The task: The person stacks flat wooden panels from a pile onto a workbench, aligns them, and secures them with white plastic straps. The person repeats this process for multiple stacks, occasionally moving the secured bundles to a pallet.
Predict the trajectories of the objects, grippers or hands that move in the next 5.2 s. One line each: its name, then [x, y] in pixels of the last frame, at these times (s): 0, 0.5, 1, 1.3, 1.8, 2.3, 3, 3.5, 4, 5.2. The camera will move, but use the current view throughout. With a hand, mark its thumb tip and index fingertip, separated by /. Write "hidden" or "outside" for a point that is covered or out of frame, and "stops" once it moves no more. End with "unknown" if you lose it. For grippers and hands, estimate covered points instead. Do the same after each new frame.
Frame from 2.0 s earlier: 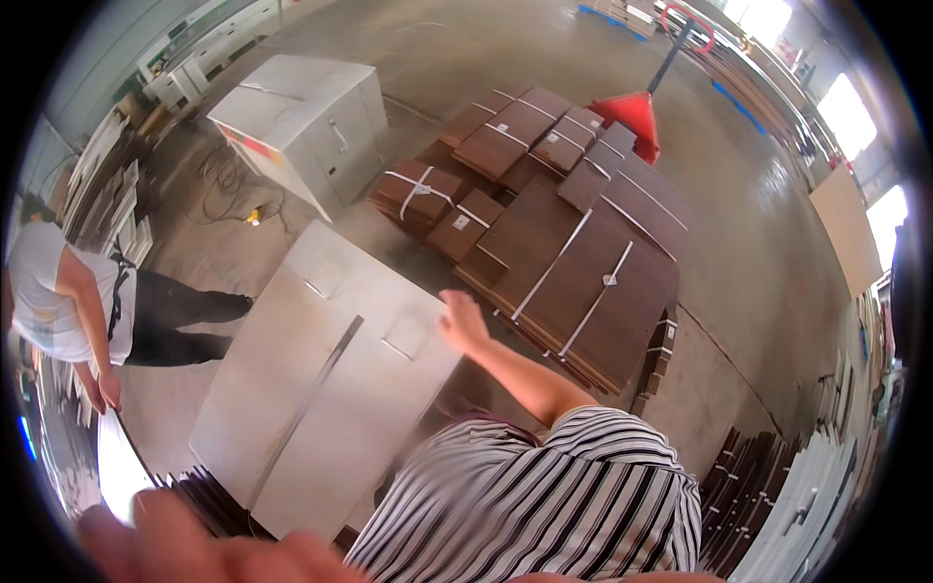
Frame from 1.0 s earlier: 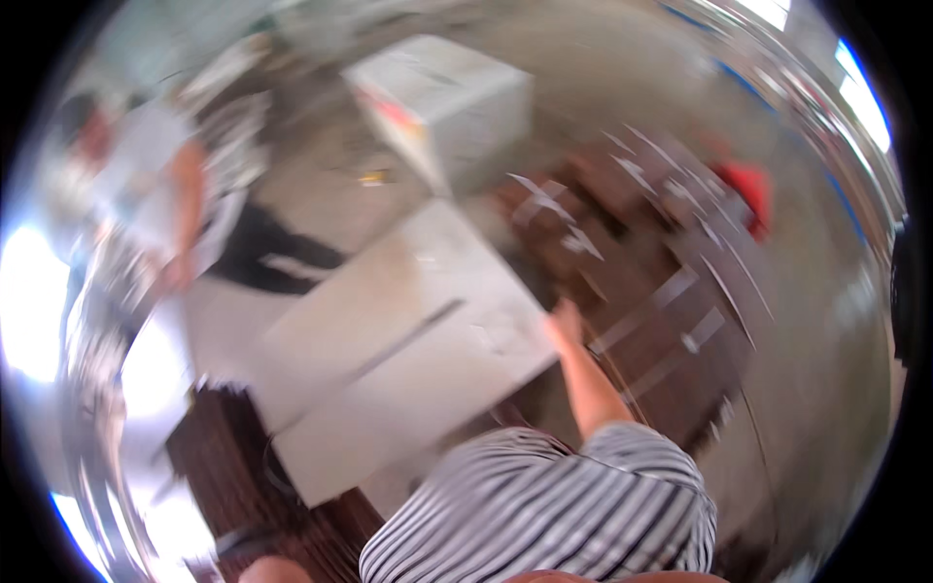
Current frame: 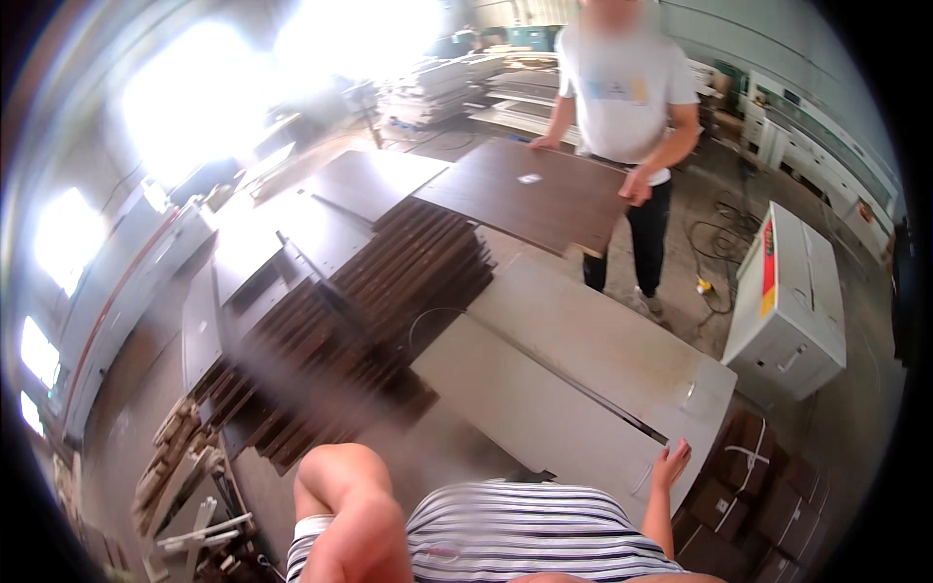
narrow brown panel with white label: [200, 328] [200, 328] [200, 328] [200, 328] [200, 328] [200, 328] [196, 327] [206, 320] [200, 339] [467, 423]
left hand: outside [404, 366]/[393, 353] [255, 309]/[259, 309] [241, 292]/[248, 295] [250, 282]/[257, 284] [200, 386]/[207, 391] [204, 363]/[198, 369] [218, 356]/[215, 367] [233, 383]/[239, 386] [417, 386]/[435, 394]
right hand: [666, 451]/[679, 441] [604, 456]/[610, 442] [556, 443]/[566, 416] [526, 435]/[546, 404] [541, 423]/[553, 401] [548, 421]/[554, 404] [484, 465]/[492, 455] [499, 464]/[507, 459] [408, 402]/[412, 402] [587, 542]/[582, 534]

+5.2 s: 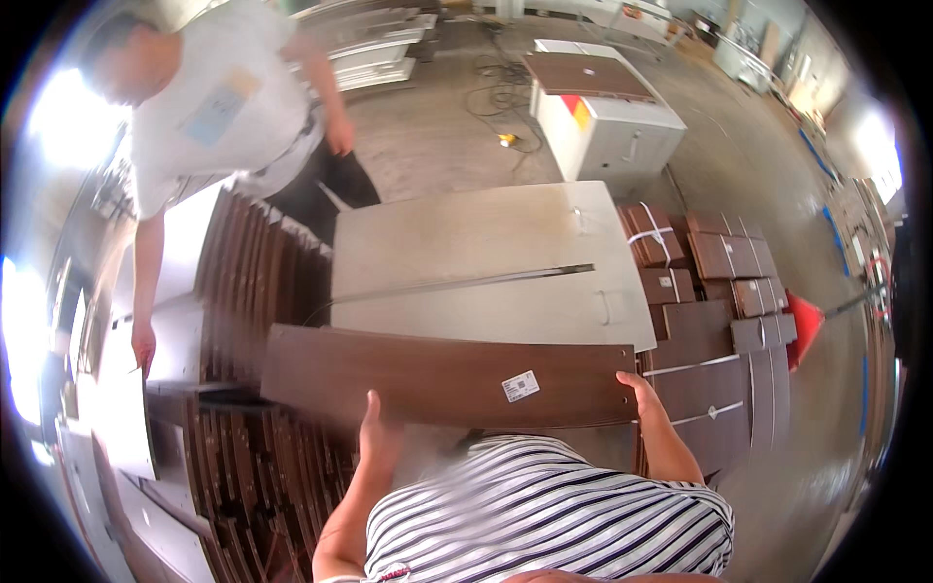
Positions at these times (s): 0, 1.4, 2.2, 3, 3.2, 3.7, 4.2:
narrow brown panel with white label: [452, 379] [558, 299] [550, 258] stops
long plain brown panel: [163, 343] [163, 343] [163, 343] [156, 338] [169, 332] [252, 339] [480, 321]
left hand: [371, 394]/[390, 385] [523, 329]/[520, 311] [436, 341]/[430, 329] [208, 360]/[214, 359] [234, 351]/[237, 352] [284, 379]/[299, 371] [422, 346]/[433, 340]
right hand: [621, 375]/[608, 375] [592, 424]/[575, 415] [542, 359]/[538, 364] [454, 344]/[458, 350] [413, 327]/[416, 334] [399, 315]/[403, 316] [670, 387]/[655, 394]

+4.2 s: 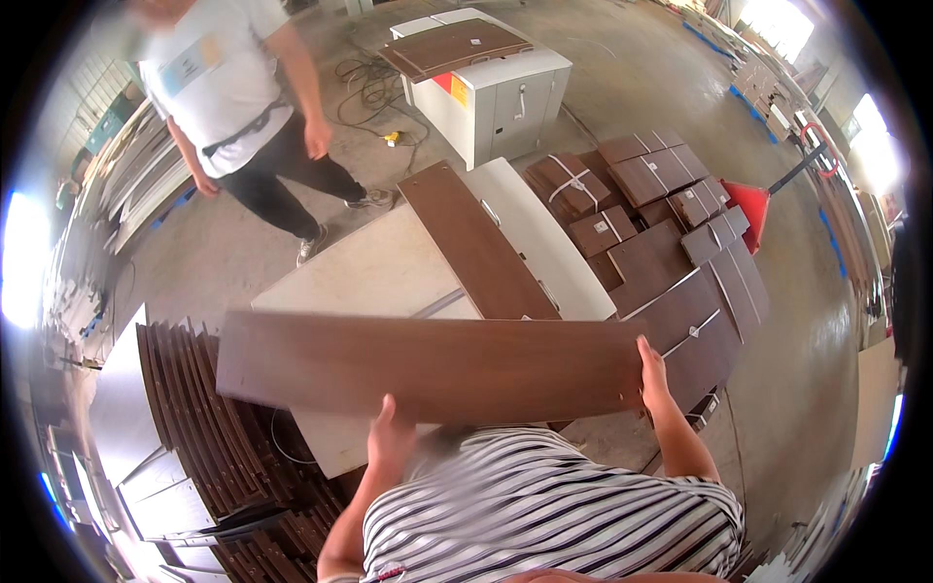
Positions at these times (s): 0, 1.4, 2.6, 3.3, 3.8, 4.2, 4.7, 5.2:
long plain brown panel: [430, 367] [498, 325] [498, 325] [498, 325] [498, 325] [505, 329] [400, 400] [400, 400]
left hand: [387, 400]/[395, 388] [343, 489]/[347, 485] [330, 458]/[337, 459] [371, 448]/[373, 452] [377, 451]/[377, 460] [384, 447]/[389, 449] [384, 446]/[390, 442] [269, 562]/[272, 563]
right hand: [641, 341]/[628, 350] [444, 359]/[448, 356] [477, 405]/[481, 396] [489, 406]/[493, 398] [558, 367]/[580, 344] [588, 361]/[600, 368] [586, 343]/[590, 327] [461, 361]/[453, 352]

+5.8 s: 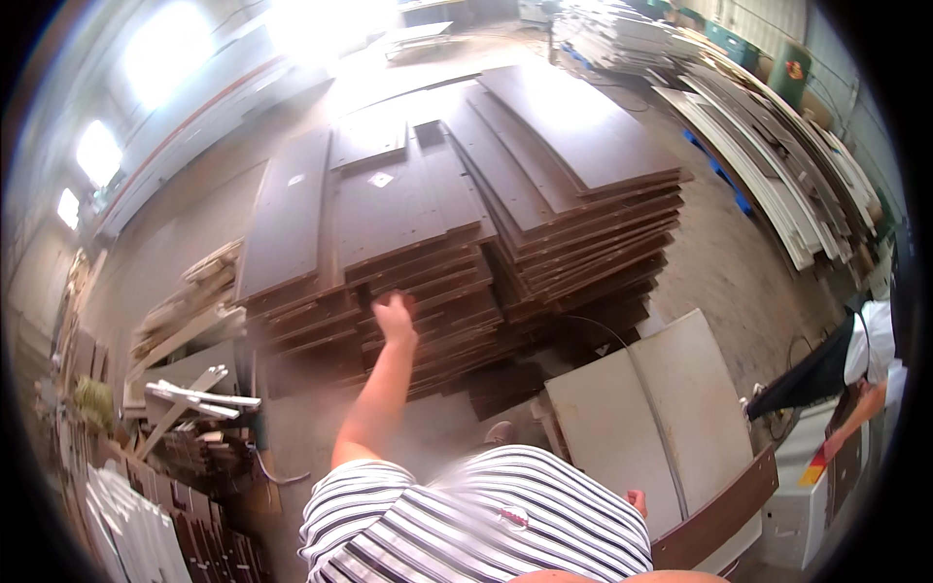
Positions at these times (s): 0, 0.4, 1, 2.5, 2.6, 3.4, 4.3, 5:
narrow brown panel with white label: hidden hidden hidden hidden hidden [326, 349] [479, 521] [530, 580]
left hand: [397, 292]/[396, 291] [372, 305]/[371, 307] [324, 298]/[267, 295] [268, 346]/[264, 317] [268, 343]/[263, 314] [275, 328]/[271, 294] [291, 374]/[289, 350] [536, 536]/[541, 533]
right hand: [625, 499]/[630, 493] [626, 494]/[629, 489] [615, 486]/[617, 483] [538, 492]/[538, 490] [528, 488]/[528, 486] [311, 338]/[314, 334] outside outside

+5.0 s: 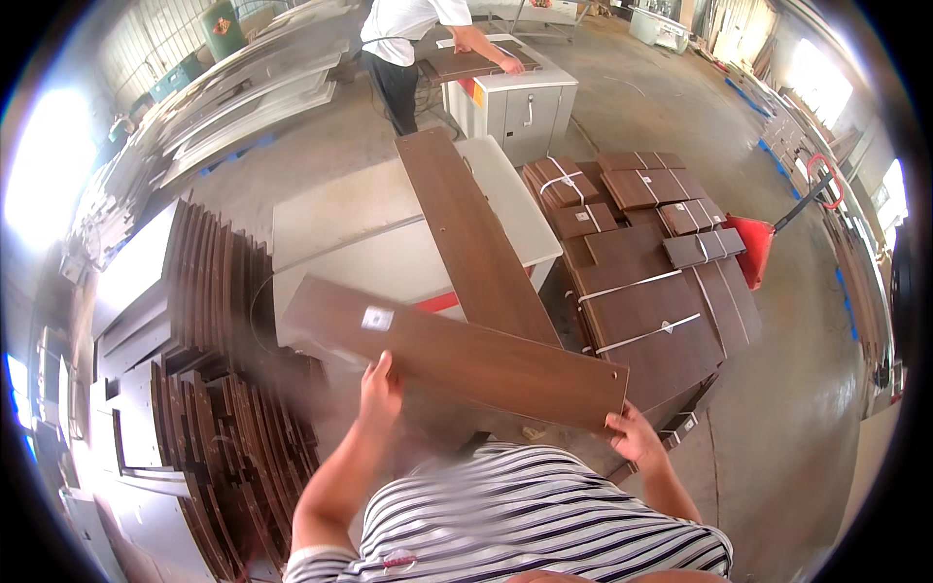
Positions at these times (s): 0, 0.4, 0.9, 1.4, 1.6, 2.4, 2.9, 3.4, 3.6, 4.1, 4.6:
long plain brown panel: [478, 245] [478, 245] [478, 245] [478, 245] [478, 245] [478, 245] [483, 191] [467, 171] stops
narrow brown panel with white label: [455, 357] [479, 268] [472, 236] [481, 242] [481, 242] [481, 242] [481, 223] [451, 175] stops
white plastic strap: [254, 306] [254, 306] [254, 306] [254, 306] [254, 306] [264, 257] [272, 235] [325, 73] [419, 76] [415, 67] [426, 67]
left hand: [388, 356]/[389, 352] [454, 263]/[453, 257] [390, 276]/[394, 278] [313, 303]/[295, 307] [302, 321]/[274, 330] [297, 267]/[275, 273] [279, 244]/[285, 255] [326, 170]/[341, 160] [332, 152]/[349, 143] [271, 118]/[277, 114] [244, 110]/[242, 102]
right hand: [610, 414]/[605, 398] [530, 391]/[537, 379] [554, 359]/[564, 363] [539, 262]/[567, 259] [530, 256]/[561, 243] [516, 239]/[550, 233] [503, 245]/[522, 261] [417, 168]/[420, 146] [424, 160]/[420, 156] [518, 160]/[514, 170] [522, 160]/[518, 165]

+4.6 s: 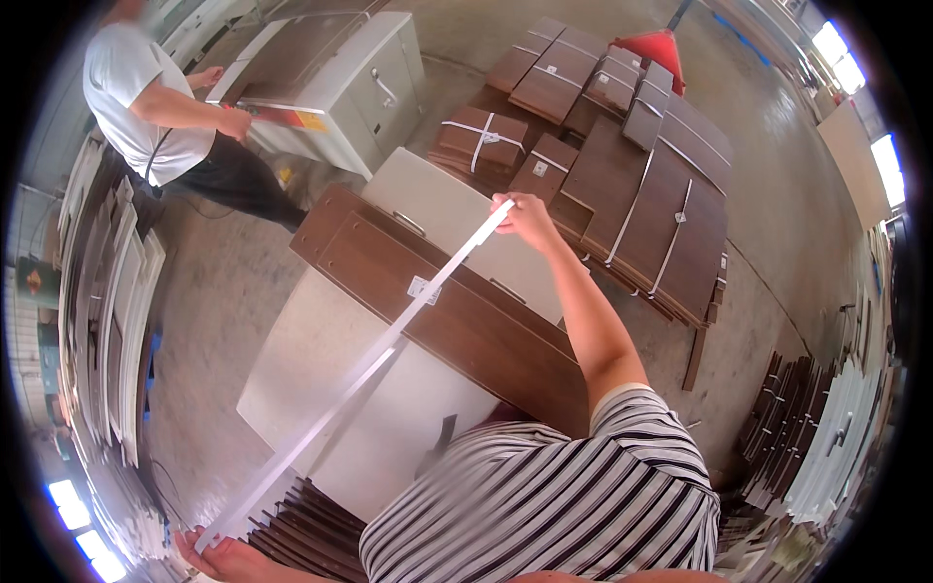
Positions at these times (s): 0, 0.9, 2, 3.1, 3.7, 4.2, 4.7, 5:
long plain brown panel: [459, 289] [459, 289] [484, 281] [491, 275] [490, 274] [478, 267] [464, 271] [453, 274]
narrow brown panel with white label: [455, 315] [455, 315] [485, 309] [487, 310] [490, 301] [469, 290] [456, 294] [445, 297]
white plastic strap: [382, 344] [369, 360] [280, 503] [444, 273] [454, 273] [424, 238] [401, 235] [384, 233]
white plastic strap: hidden hidden hidden hidden hidden [376, 393] [306, 486] [320, 452]
left hand: [196, 539]/[177, 529] [224, 540]/[214, 531] outside [368, 521]/[384, 509] [313, 465]/[311, 476] [304, 483]/[319, 476] [299, 484]/[310, 472] [281, 471]/[283, 461]
right hand: [496, 203]/[491, 209] [460, 249]/[462, 235] [645, 355]/[648, 363] [646, 387]/[633, 391] [654, 386]/[638, 389] [633, 365]/[617, 369] unknown

